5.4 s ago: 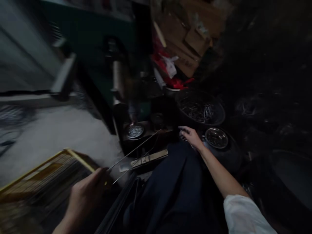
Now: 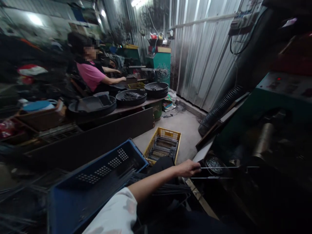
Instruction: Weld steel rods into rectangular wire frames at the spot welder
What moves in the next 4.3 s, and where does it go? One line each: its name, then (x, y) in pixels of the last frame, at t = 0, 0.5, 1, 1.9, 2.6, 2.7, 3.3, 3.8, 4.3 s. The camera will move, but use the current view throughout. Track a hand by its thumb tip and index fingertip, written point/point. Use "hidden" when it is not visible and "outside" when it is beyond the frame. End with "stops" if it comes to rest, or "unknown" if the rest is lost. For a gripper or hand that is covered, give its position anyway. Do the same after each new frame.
rectangular wire frame: (224, 172) (220, 176) (220, 168) (238, 172) (248, 167) (248, 166) (248, 167) (257, 169) (250, 173)
left hand: (200, 172)/(198, 174) (201, 178)/(200, 174) (200, 175)/(198, 176) (214, 174)/(211, 177) (221, 171)/(220, 174) (222, 171)/(221, 173) (225, 170)/(223, 172) (229, 168)/(227, 170) (224, 167)/(222, 171)

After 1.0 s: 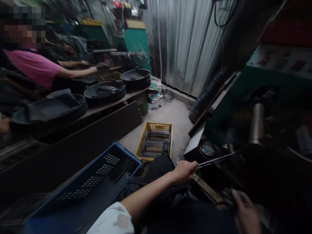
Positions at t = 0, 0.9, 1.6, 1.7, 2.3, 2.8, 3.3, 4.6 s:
rectangular wire frame: (217, 159) (234, 160) (243, 153) (243, 152) (243, 153) (251, 153) (245, 158) hidden
left hand: (198, 170)/(196, 170) (212, 165)/(209, 168) (218, 161)/(217, 163) (218, 161)/(217, 162) (221, 159)/(219, 160) (225, 156)/(223, 158) (220, 157)/(219, 160) (146, 147)/(145, 148)
right hand: (225, 182)/(225, 184) (228, 164)/(226, 167) (234, 159)/(233, 162) (235, 159)/(234, 161) (236, 157)/(234, 160) (242, 157)/(238, 161) (219, 182)/(217, 186) (197, 203)/(196, 203)

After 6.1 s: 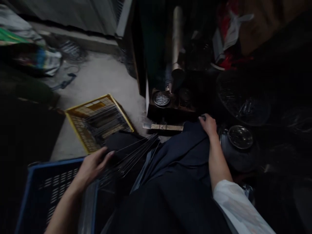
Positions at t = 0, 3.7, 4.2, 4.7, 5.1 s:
small U-shaped wire piece: hidden hidden (252, 97) (199, 101) (167, 111)

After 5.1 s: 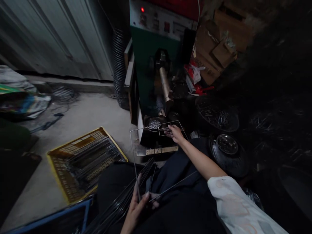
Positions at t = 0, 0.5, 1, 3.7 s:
rectangular wire frame: (161, 158) (162, 149) (166, 152) (173, 150)
small U-shaped wire piece: (163, 131) (167, 131) (165, 127) (170, 121)
left hand: (149, 191)/(139, 178) (155, 184)/(143, 170) (157, 186)/(145, 173) (162, 182)/(153, 169)
right hand: (168, 125)/(170, 127) (169, 124)/(171, 126) (166, 122)/(168, 124) (173, 113)/(175, 115)

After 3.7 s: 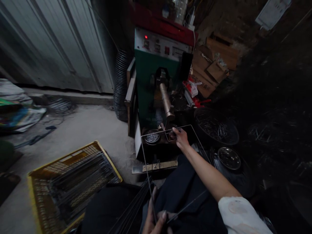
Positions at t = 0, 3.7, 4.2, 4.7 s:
rectangular wire frame: (175, 168) hidden hidden (168, 173)
small U-shaped wire piece: (170, 135) hidden hidden (156, 138)
right hand: (173, 127)/(175, 129) (231, 162)/(231, 162) (220, 158)/(222, 159) unknown

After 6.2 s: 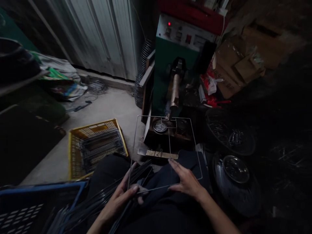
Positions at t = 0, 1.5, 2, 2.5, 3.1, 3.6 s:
rectangular wire frame: (165, 153) (164, 124) (165, 104) (165, 103) (152, 123) hidden
small U-shaped wire piece: (168, 123) (167, 103) (164, 88) (165, 86) (158, 103) hidden
straight steel rod: (170, 143) (169, 128) (167, 106) (167, 103) (156, 128) hidden
left hand: (138, 182)/(134, 166) (143, 146)/(139, 132) (145, 121)/(141, 110) (146, 119)/(142, 109) (126, 144)/(124, 130) unknown
right hand: (170, 191)/(169, 159) (167, 152)/(169, 131) (173, 124)/(175, 113) (174, 121)/(176, 111) (180, 142)/(181, 145) (155, 172)/(156, 175)

